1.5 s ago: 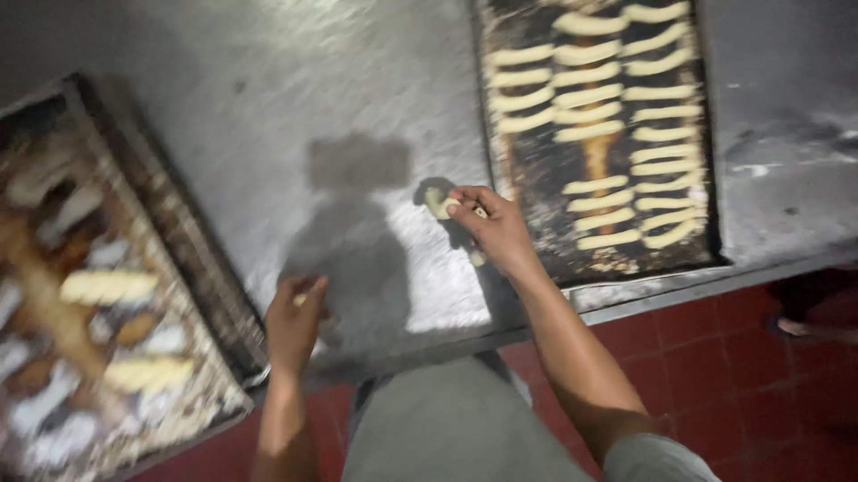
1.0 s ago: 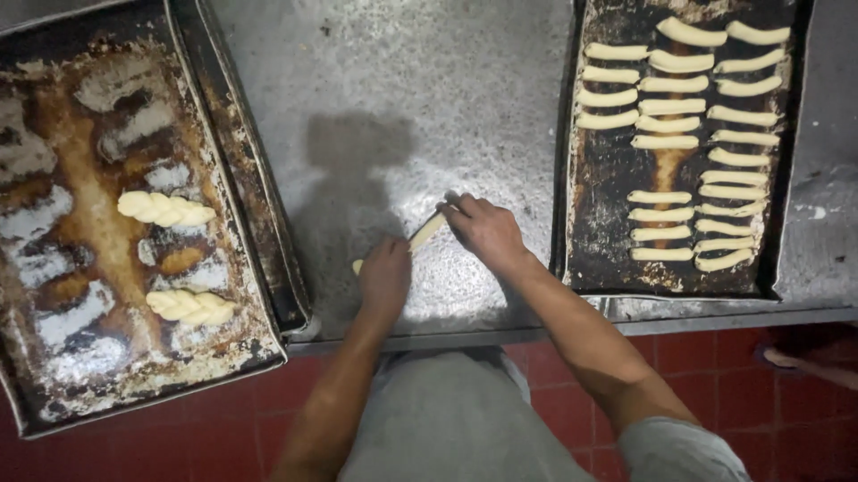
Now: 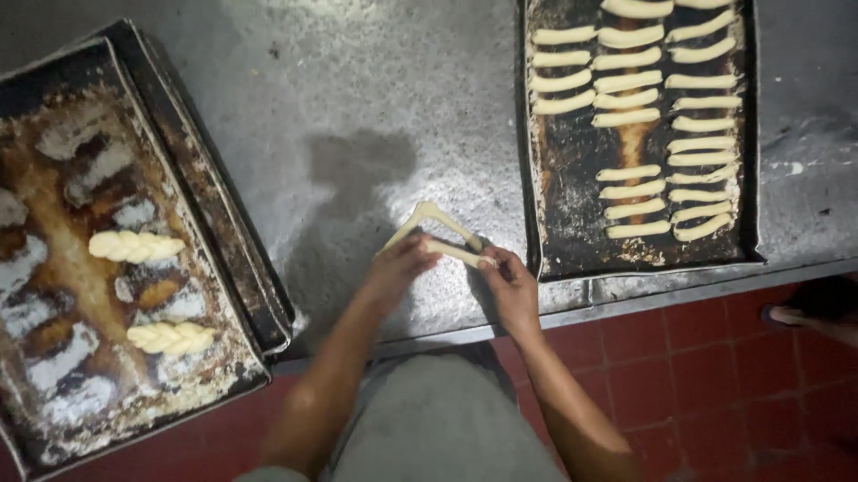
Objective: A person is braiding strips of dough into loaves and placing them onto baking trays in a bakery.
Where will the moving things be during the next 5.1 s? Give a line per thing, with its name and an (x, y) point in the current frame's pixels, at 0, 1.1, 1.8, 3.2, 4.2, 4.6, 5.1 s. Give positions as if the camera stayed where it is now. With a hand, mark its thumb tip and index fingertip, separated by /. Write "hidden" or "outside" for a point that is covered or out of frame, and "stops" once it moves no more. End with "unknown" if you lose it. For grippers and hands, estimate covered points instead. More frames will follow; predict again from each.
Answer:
baking tray with white and orange stains: (87, 261) (87, 261) (87, 261) (87, 261) (87, 261) (69, 264) (99, 254)
braided dough loaf: (436, 230) (424, 230) (428, 229) (428, 235) (83, 135) (87, 142) (87, 142)
left hand: (427, 247)/(427, 237) (434, 245)/(430, 230) (438, 281)/(436, 256) (411, 226)/(410, 214) (63, 137)/(44, 123) (218, 234)/(200, 225) (259, 312)/(220, 297)
right hand: (481, 263)/(488, 253) (433, 287)/(440, 268) (441, 270)/(445, 261) (440, 253)/(448, 232) (138, 181)/(112, 134) (212, 227)/(190, 189) (231, 286)/(251, 254)

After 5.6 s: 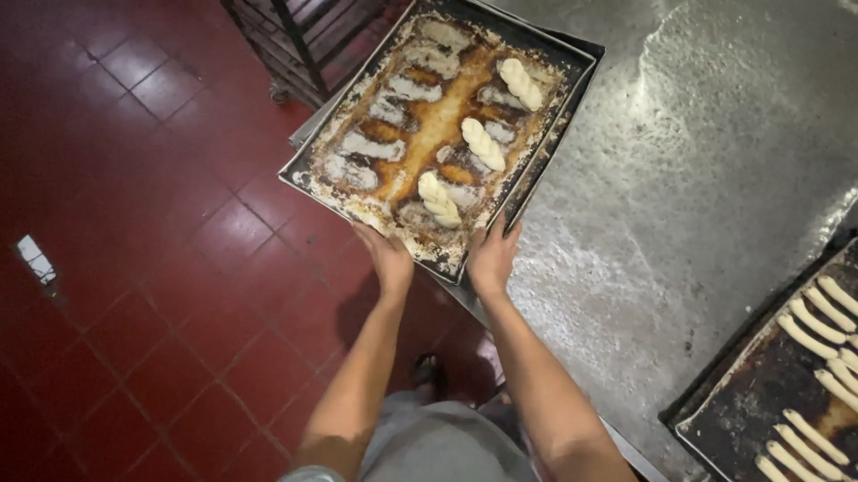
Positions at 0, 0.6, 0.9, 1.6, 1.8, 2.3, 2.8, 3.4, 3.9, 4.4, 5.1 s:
braided dough loaf: hidden hidden hidden (665, 287) (576, 292) (590, 281) (595, 280) (636, 300) (618, 298) (624, 306) (618, 298)
left hand: (394, 239)/(358, 224) (667, 285)/(667, 271) (791, 315)/(795, 307) (681, 272)/(669, 271) (596, 286)/(585, 292) (560, 282)/(551, 267) (582, 292)/(578, 290) (629, 267)/(632, 263) (615, 327)/(599, 320) (622, 283)/(614, 276) (574, 286)/(568, 278)
right hand: (483, 231)/(501, 212) (736, 373)/(730, 370) (815, 358)/(830, 354) (839, 338)/(842, 328) (818, 308)/(824, 308) (623, 292)/(625, 298) (577, 321)/(591, 295) (634, 319)/(642, 316) (659, 339)/(668, 332) (627, 340)/(625, 341) (622, 354)/(626, 359)

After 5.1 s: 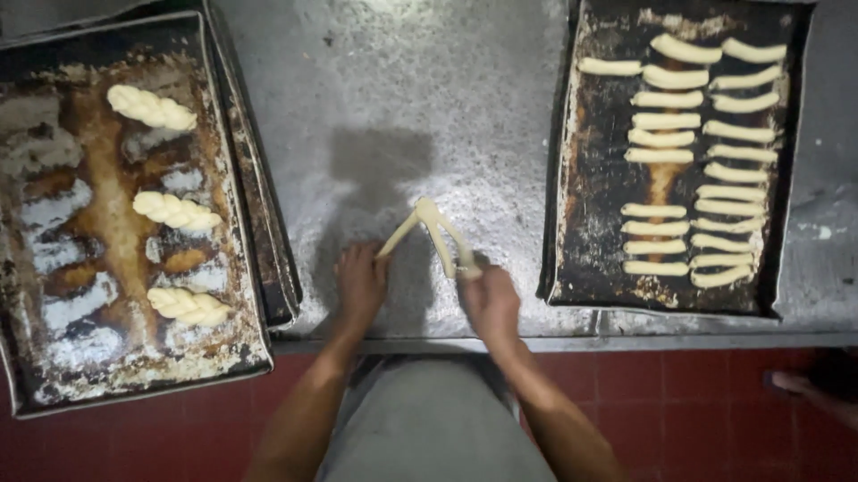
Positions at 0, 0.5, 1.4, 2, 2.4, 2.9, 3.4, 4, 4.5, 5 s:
braided dough loaf: (432, 230) (415, 231) (420, 235) (423, 238) (421, 241) (404, 246) (64, 337) stops
left hand: (387, 254)/(380, 247) (424, 244)/(416, 237) (410, 265)/(412, 256) (420, 318)/(425, 308) (408, 212)/(412, 204) (383, 244)/(381, 233) (48, 357)/(38, 353) (172, 274)/(164, 263) (613, 247)/(592, 244) (656, 203)/(649, 190)
right hand: (469, 279)/(477, 279) (426, 265)/(444, 241) (424, 279)/(430, 265) (420, 279)/(436, 263) (431, 270)/(443, 271) (411, 256)/(420, 233) (89, 330)/(62, 310) (387, 283)/(392, 273) (668, 273)/(680, 285) (703, 241)/(709, 238)

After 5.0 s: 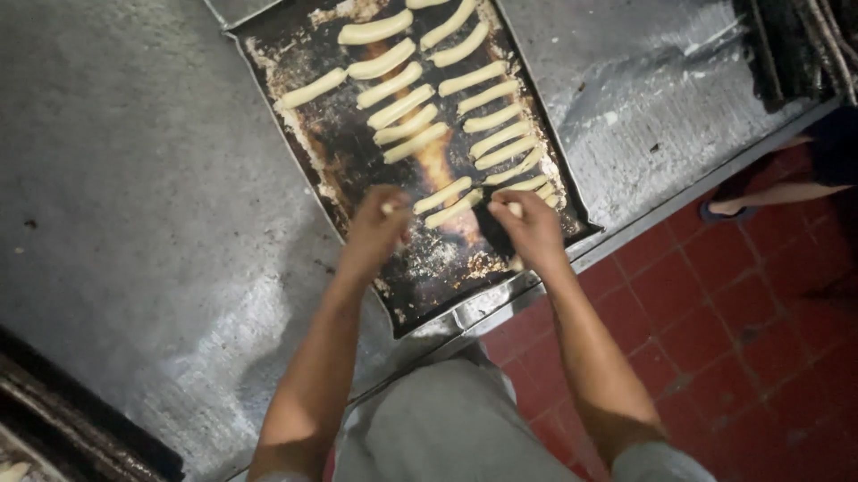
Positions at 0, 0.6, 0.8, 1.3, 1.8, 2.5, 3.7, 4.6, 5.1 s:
braided dough loaf: (515, 214) (207, 361) (190, 383) (239, 336) (244, 343) (218, 361) (235, 346) (254, 347) outside
left hand: (408, 212)/(404, 195) (219, 387)/(207, 380) (200, 405)/(198, 393) (218, 314)/(209, 315) (224, 345)/(217, 334) (198, 382)/(196, 379) (256, 372)/(251, 361) (229, 347)/(227, 333) outside
right hand: (487, 208)/(495, 198) (230, 324)/(222, 323) (227, 348)/(190, 324) (282, 357)/(282, 323) (284, 350)/(296, 335) (260, 399)/(249, 390) (271, 391)/(266, 370) (285, 343)/(286, 305) (45, 474)/(18, 453)

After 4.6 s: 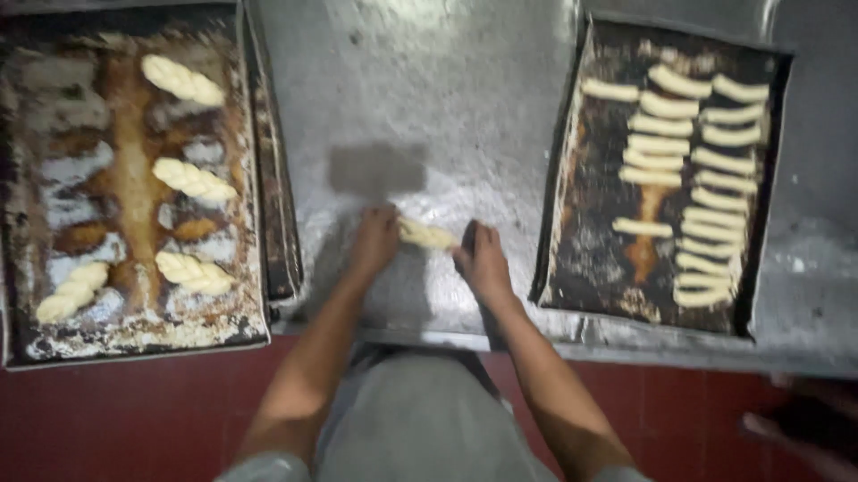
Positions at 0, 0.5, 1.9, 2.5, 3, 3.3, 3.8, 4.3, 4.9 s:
braided dough loaf: (426, 236) (215, 206) hidden hidden hidden (52, 187) stops
braided dough loaf: hidden hidden hidden hidden (564, 122) (396, 223) (448, 229) (436, 228) (452, 230)
left hand: (396, 224)/(397, 214) (185, 216)/(179, 197) (582, 96)/(577, 87) (640, 113)/(636, 98) (546, 133)/(538, 119) (385, 252)/(379, 236) (427, 202)/(425, 196) (439, 246)/(436, 243) (441, 198)/(425, 181)
right hand: (456, 249)/(473, 223) (245, 210)/(240, 181) (660, 231)/(667, 236) (701, 125)/(706, 117) (614, 116)/(602, 102) (428, 218)/(417, 206) (459, 255)/(468, 246) (478, 253)/(491, 239) (481, 266)/(491, 258)

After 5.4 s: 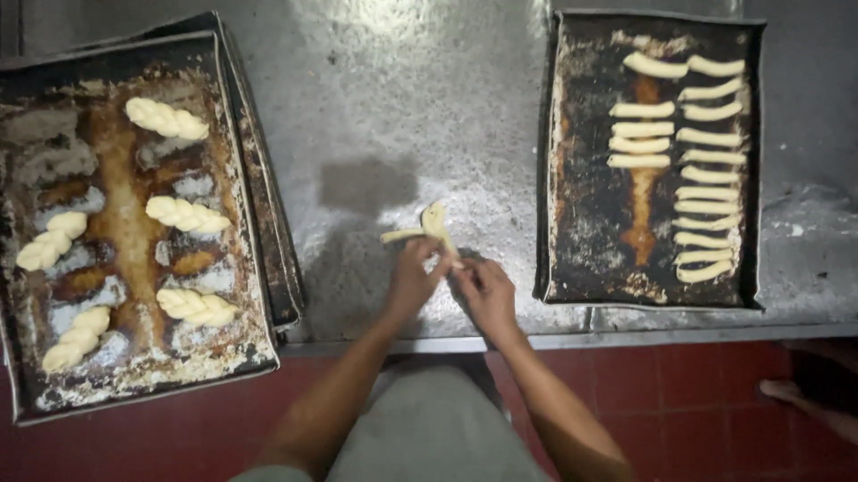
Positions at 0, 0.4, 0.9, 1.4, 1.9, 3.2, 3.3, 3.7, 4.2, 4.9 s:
braided dough loaf: (432, 230) (431, 232) (432, 235) (434, 238) (434, 252) (13, 126) (57, 111) hidden hidden hidden
dough strip: (638, 161) (638, 161) (638, 161) (638, 161) (638, 161) (638, 161) (638, 161) (638, 161) (638, 161) (665, 183)
left hand: (451, 259)/(445, 250) (430, 262)/(422, 251) (426, 268)/(423, 251) (438, 276)/(431, 283) (407, 245)/(398, 226) outside (63, 111)/(44, 103) (93, 115)/(30, 85) (448, 149)/(448, 135) (636, 134)/(626, 125)
right hand: (456, 273)/(461, 263) (454, 269)/(460, 234) (431, 284)/(436, 266) (437, 273)/(447, 264) (465, 267)/(476, 243) (42, 100)/(21, 78) (23, 102)/(28, 92) (358, 204)/(361, 194) (538, 286)/(554, 282) (712, 169)/(705, 162)

